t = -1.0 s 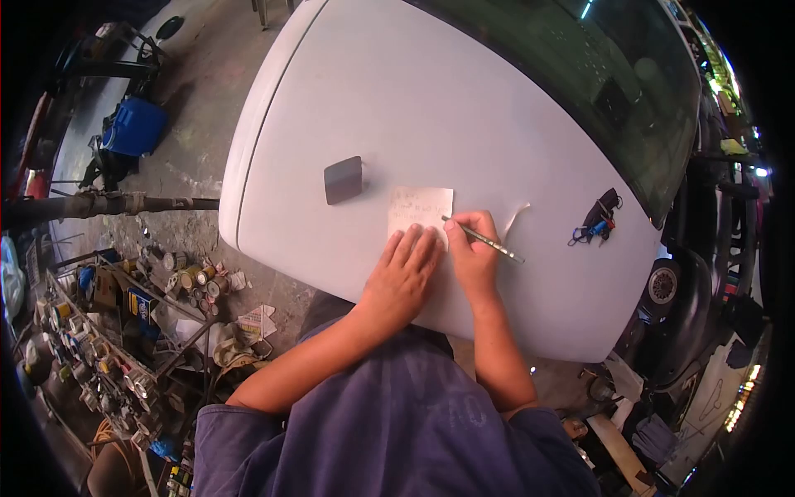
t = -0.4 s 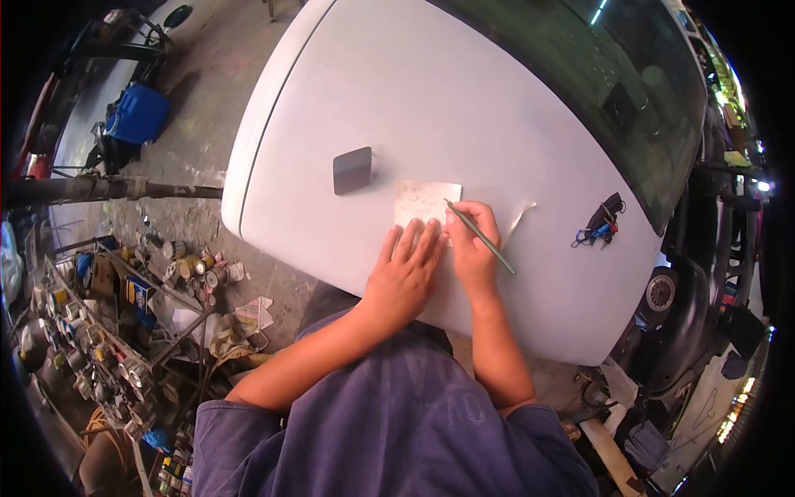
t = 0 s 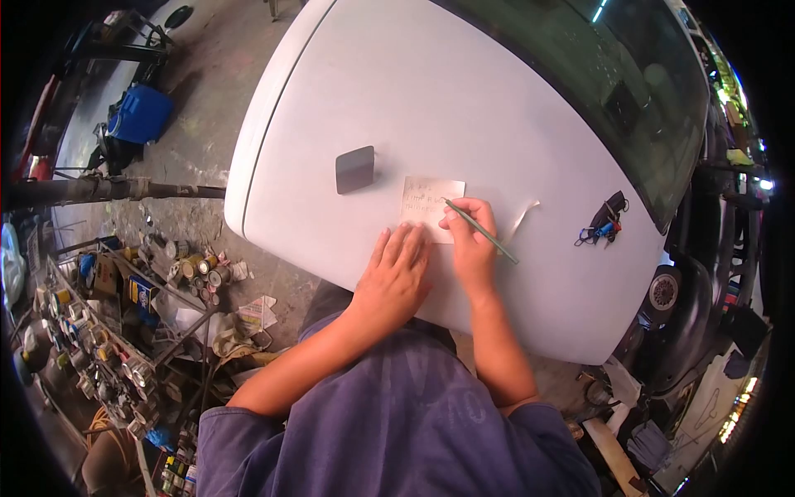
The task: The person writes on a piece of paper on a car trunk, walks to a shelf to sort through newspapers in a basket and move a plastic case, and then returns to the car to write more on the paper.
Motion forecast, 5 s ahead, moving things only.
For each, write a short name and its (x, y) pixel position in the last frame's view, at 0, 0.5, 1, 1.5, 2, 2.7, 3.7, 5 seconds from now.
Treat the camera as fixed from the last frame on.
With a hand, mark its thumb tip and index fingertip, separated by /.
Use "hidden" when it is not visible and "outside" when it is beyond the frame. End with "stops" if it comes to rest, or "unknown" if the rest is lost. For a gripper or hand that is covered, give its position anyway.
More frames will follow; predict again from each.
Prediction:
green pencil: (481, 231) (497, 229) (491, 223) (498, 231) (495, 236) (426, 437) (483, 222) (480, 236)
left hand: (427, 285)/(426, 242) (434, 282)/(427, 237) (435, 276)/(441, 235) stops
right hand: (452, 211)/(454, 205) (461, 213)/(466, 209) (456, 207)/(463, 217) (469, 209)/(475, 206) (464, 214)/(470, 215) (438, 454)/(456, 474) (447, 206)/(457, 214) (448, 217)/(455, 217)

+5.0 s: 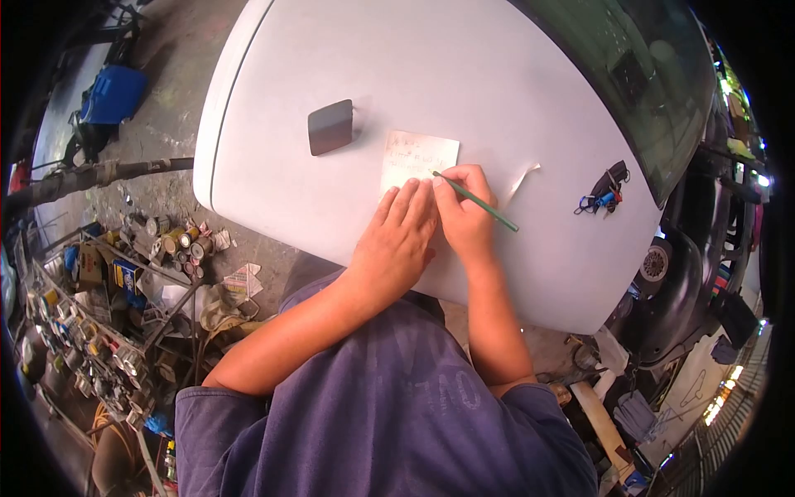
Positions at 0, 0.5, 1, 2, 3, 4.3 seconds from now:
green pencil: (476, 201) (471, 195) (467, 195) (496, 220) (497, 224) (468, 196)
left hand: (428, 251)/(434, 201) (428, 255)/(428, 209) (426, 257)/(428, 211) (434, 240)/(435, 223) (424, 234)/(422, 208) (424, 245)/(428, 207)
right hand: (439, 179)/(447, 179) (433, 174)/(442, 176) (432, 173)/(440, 177) (475, 211)/(473, 224) (462, 213)/(461, 205) (436, 179)/(440, 173)

